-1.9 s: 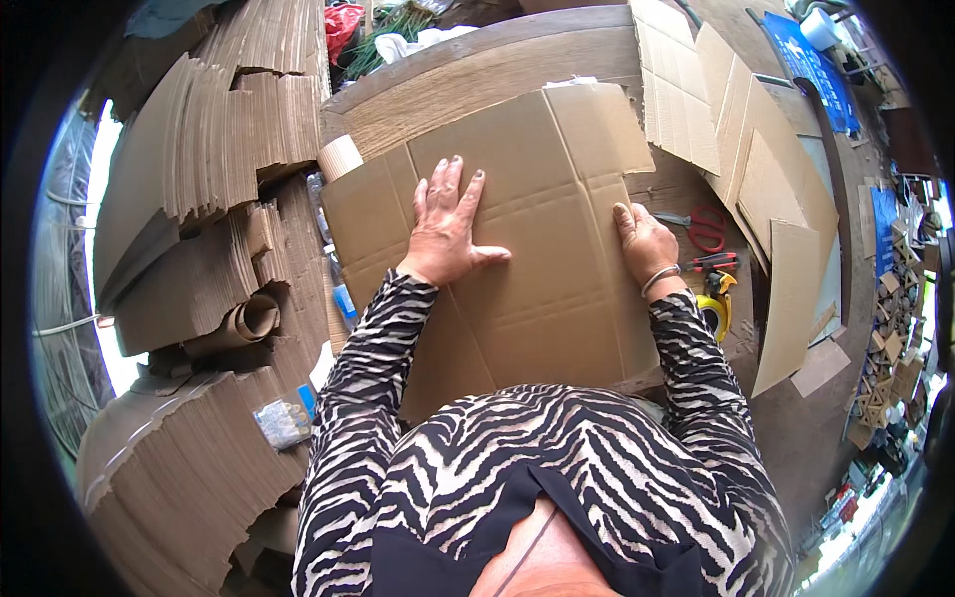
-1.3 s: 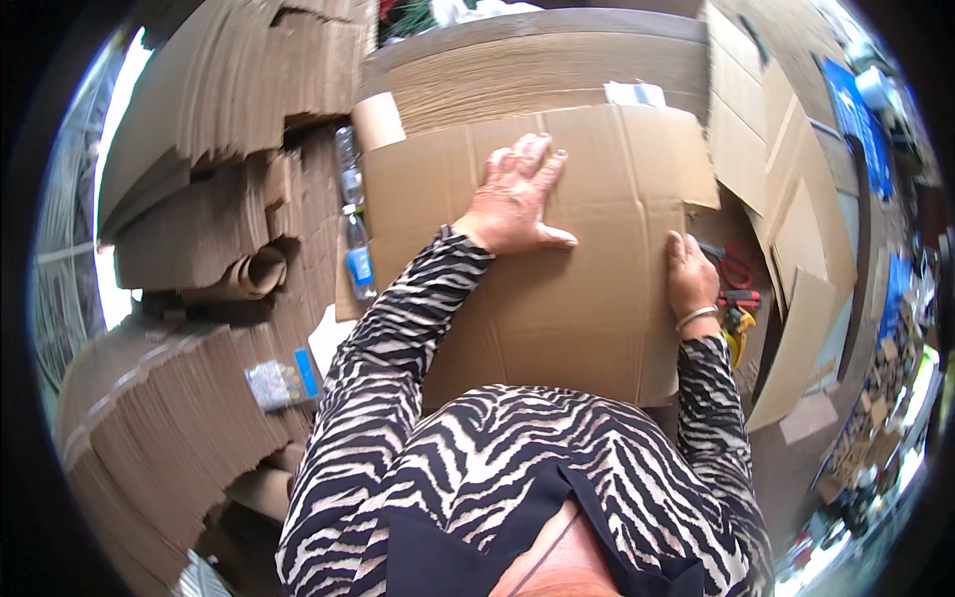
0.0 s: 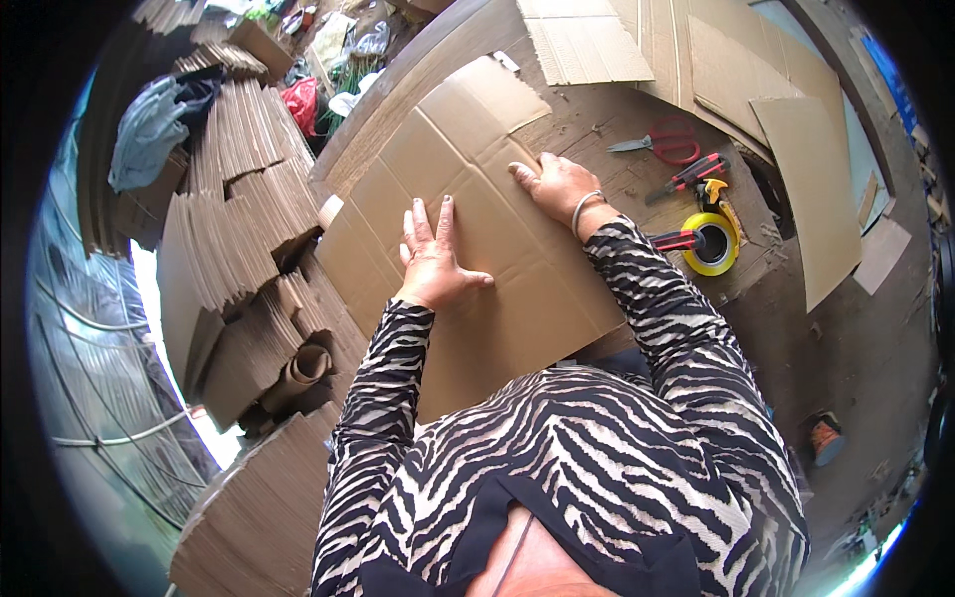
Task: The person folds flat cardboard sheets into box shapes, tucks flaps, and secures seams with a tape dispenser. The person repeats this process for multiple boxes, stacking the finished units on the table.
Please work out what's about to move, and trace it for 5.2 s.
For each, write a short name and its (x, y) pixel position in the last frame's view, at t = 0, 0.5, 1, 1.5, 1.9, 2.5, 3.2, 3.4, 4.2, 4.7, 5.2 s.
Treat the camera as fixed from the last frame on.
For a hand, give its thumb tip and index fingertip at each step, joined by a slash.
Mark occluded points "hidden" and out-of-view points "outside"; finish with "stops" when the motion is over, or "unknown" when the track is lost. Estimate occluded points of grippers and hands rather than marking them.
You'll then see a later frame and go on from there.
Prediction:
creased brown cardboard sheet with flaps: (466, 242) (475, 236) (493, 232) (504, 229) (501, 224) (500, 239) (486, 240) (476, 242) (433, 236) (430, 237) (453, 228)
left hand: (486, 285)/(446, 199) (493, 290)/(444, 197) (481, 296)/(437, 196) (474, 301)/(435, 197) (462, 300)/(432, 199) (466, 296)/(427, 198) (472, 306)/(448, 213) (474, 312)/(454, 220) (506, 284)/(464, 228) (460, 318)/(410, 272) (435, 193)/(407, 179)
right hand: (514, 167)/(546, 166) (506, 205)/(532, 170) (540, 222)/(548, 181) (624, 278)/(630, 238) (635, 359)/(603, 276) (576, 309)/(570, 296) (556, 327)/(549, 319) (562, 313)/(556, 303) (549, 248)/(478, 206) (548, 257)/(480, 203) (538, 261)/(476, 212)

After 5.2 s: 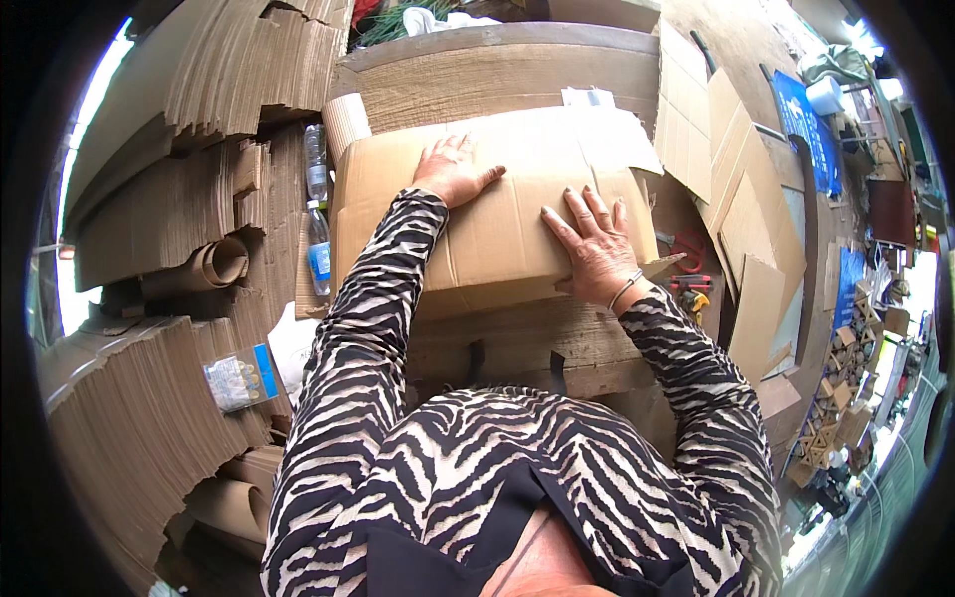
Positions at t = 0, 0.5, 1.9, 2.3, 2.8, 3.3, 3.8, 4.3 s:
creased brown cardboard sheet with flaps: (500, 209) (492, 242) (502, 296) (524, 295) (541, 286) (546, 291) (563, 286) (575, 271)
left hand: (500, 167)/(471, 134) (514, 187)/(486, 191) (510, 249)/(492, 235) (537, 263)/(586, 214) (544, 254)/(591, 241) (551, 260)/(584, 242) (590, 246)/(599, 246) (605, 253)/(620, 238)
right hand: (564, 284)/(546, 211) (570, 276)/(544, 225) (549, 311)/(544, 278) (543, 314)/(543, 287) (546, 312)/(551, 277) (565, 314)/(570, 283) (574, 309)/(574, 284) (576, 312)/(573, 292)

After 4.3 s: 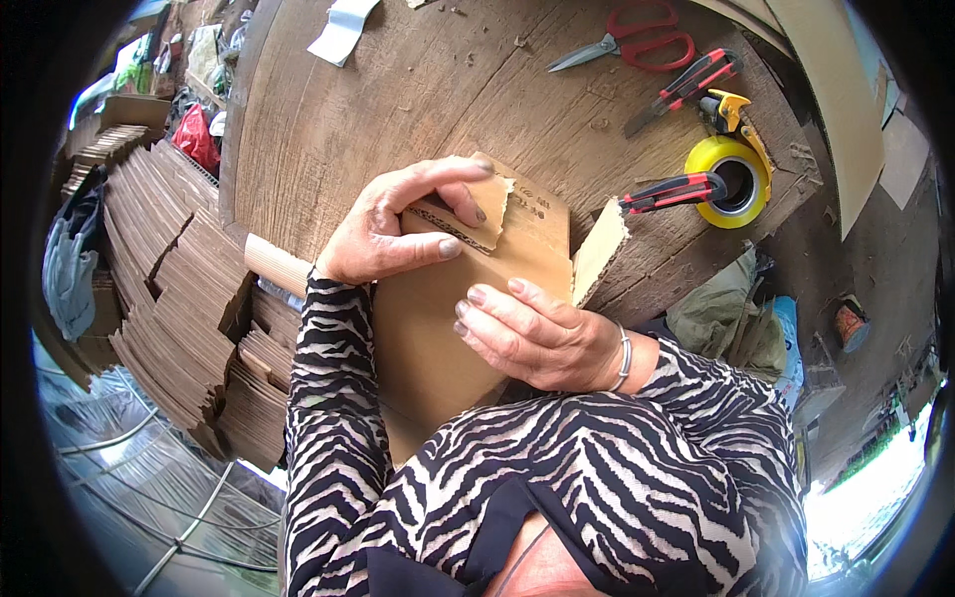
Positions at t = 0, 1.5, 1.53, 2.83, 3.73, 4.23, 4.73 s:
creased brown cardboard sheet with flaps: (436, 328) (460, 316) (461, 310) (466, 344) (475, 363) (486, 390) (448, 389)
long open cardboard box holding a wrapped roll: (530, 216) (530, 216) (530, 216) (506, 190) (509, 201) (506, 231) (475, 268)
left hand: (459, 257)/(480, 186) (441, 178)/(470, 209) (442, 179)/(472, 210) (500, 269)/(466, 243) (481, 286)/(471, 274) (506, 306)/(496, 298) (475, 279)/(450, 216)
right hand: (500, 345)/(474, 329) (526, 333)/(533, 251) (525, 324)/(536, 249) (558, 326)/(495, 242) (547, 324)/(475, 249) (563, 337)/(506, 262) (549, 334)/(495, 326)

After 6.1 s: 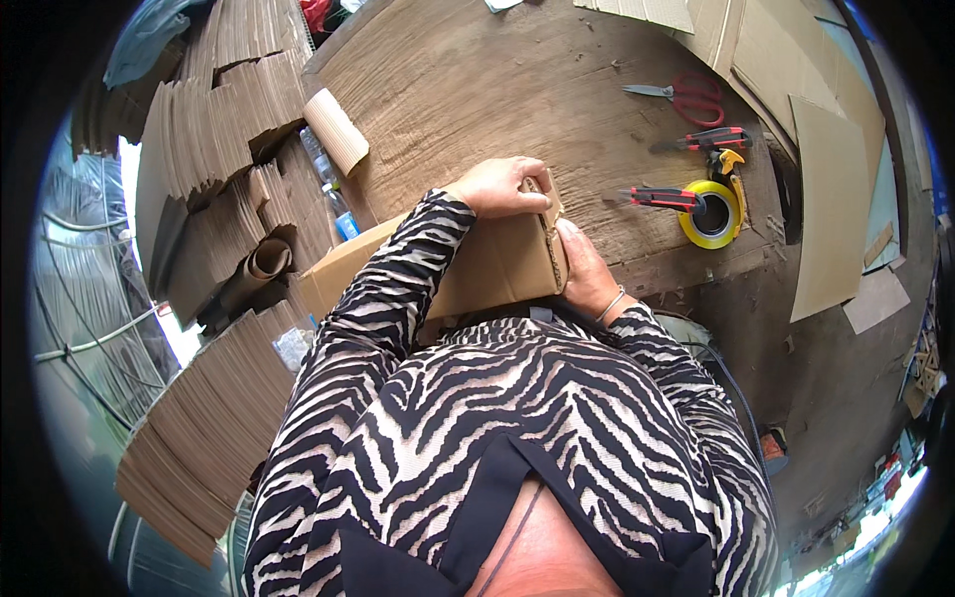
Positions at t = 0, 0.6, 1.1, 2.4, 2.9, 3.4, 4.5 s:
creased brown cardboard sheet with flaps: (463, 266) (414, 255) (431, 246) (422, 241) (418, 217) (418, 215) (405, 230)
left hand: (544, 206)/(542, 189) (563, 194)/(556, 174) (576, 147)/(575, 138) (469, 220)/(446, 187) (377, 263)/(362, 264) (363, 266)/(351, 241) (358, 346)/(356, 300)
right hand: (548, 268)/(556, 222) (554, 272)/(572, 212) (565, 275)/(550, 180) (578, 259)/(529, 179) (584, 268)/(536, 172) unknown

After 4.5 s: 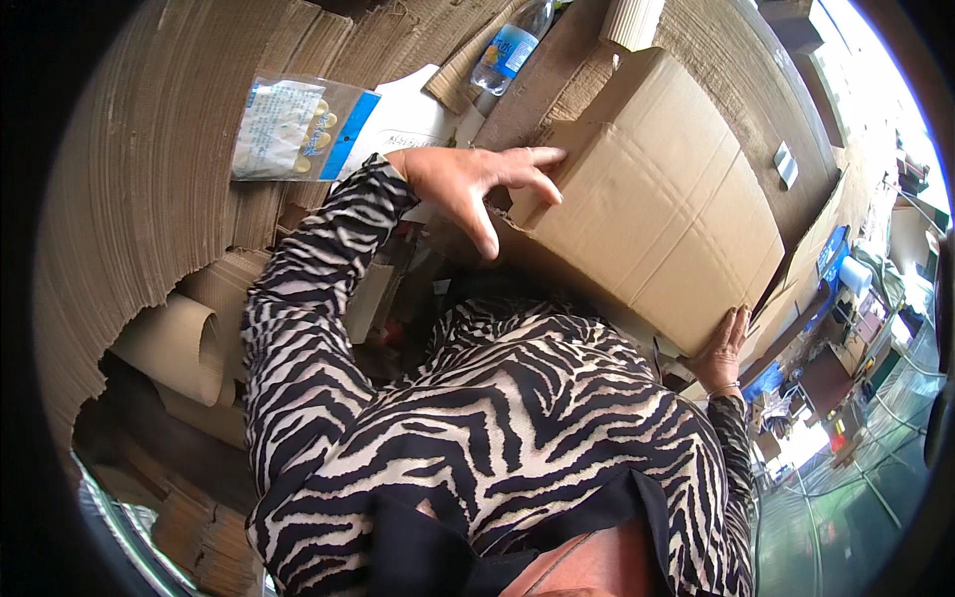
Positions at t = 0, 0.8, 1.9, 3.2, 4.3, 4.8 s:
creased brown cardboard sheet with flaps: (657, 209) (666, 202) (659, 170) (616, 178) (628, 179) (638, 232)
left hand: (485, 252)/(554, 200) (578, 194)/(570, 140) (597, 201)/(585, 130) (597, 178)/(571, 135) (598, 196)/(578, 125) (565, 178)/(540, 130)
right hand: (681, 356)/(735, 307) (675, 356)/(732, 309) (649, 55)/(664, 47) (542, 106)/(551, 107) (572, 101)/(575, 123) (618, 163)/(625, 113)

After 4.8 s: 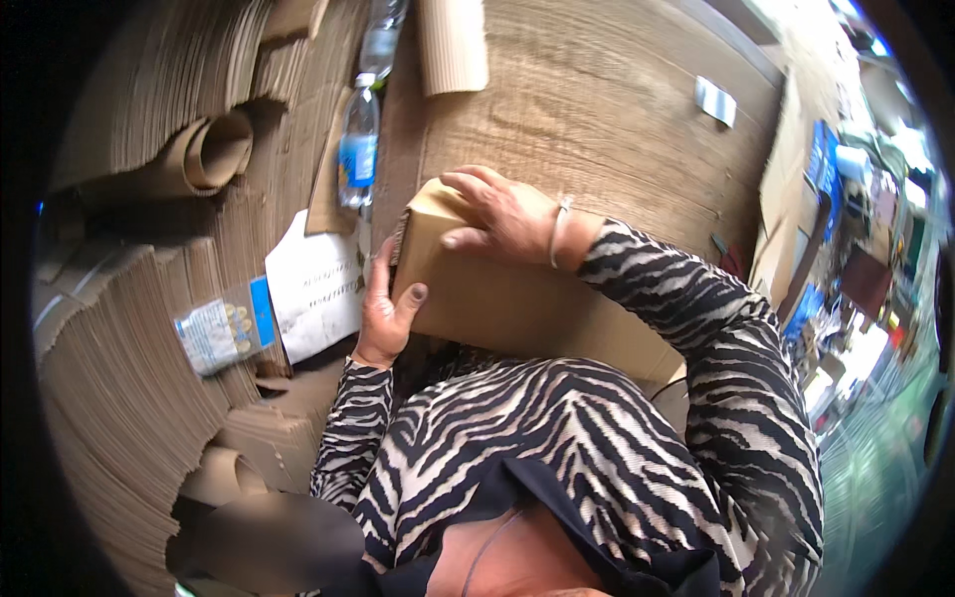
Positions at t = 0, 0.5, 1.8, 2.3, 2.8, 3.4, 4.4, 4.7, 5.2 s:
creased brown cardboard sheet with flaps: (522, 298) (575, 291) (570, 287) (558, 262) (594, 338) (883, 375) (787, 346) (740, 340) (734, 341)
long open cardboard box holding a wrapped roll: hidden hidden hidden hidden hidden (568, 288) (544, 263) (515, 274) (516, 270)
left hand: (424, 286)/(394, 241) (385, 254)/(367, 215) (372, 219)/(368, 191) (406, 207)/(378, 173) (405, 310)/(374, 224) (514, 219)/(523, 179) (486, 191)/(470, 184) (403, 219)/(402, 195) (345, 279)/(375, 263)
right hand: (464, 247)/(461, 179) (677, 346)/(686, 331) (673, 286)/(685, 272) (666, 271)/(679, 258) (731, 357)/(743, 318) (801, 569)/(825, 566) (759, 380)/(765, 373) (673, 331)/(685, 318) (668, 251)/(661, 255)

